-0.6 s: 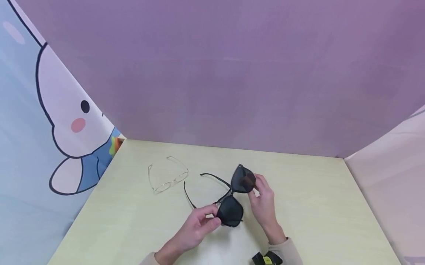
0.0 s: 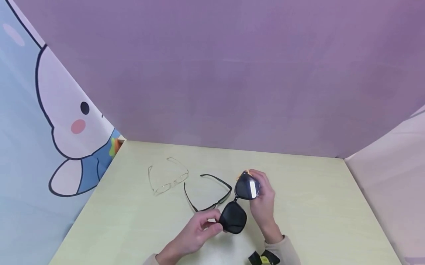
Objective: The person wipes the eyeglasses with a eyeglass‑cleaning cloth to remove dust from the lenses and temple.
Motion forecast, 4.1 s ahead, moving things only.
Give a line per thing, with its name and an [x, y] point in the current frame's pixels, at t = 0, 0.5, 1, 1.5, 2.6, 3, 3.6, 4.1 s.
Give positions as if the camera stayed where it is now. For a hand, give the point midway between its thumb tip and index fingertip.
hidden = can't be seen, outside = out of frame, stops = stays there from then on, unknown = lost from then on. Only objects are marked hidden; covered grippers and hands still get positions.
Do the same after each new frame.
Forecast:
black sunglasses: [237, 199] [231, 195] [238, 201] [235, 200] [218, 170] [214, 153] [211, 163] [210, 171]
orange cleaning cloth: [245, 174] [246, 175] [246, 176] hidden [247, 198] [249, 201] stops
left hand: [222, 230] [217, 225] [224, 228] [221, 230] [207, 194] [199, 170] [194, 168] [193, 173]
right hand: [244, 179] [241, 187] [246, 182] [243, 183] [242, 201] [244, 203] stops

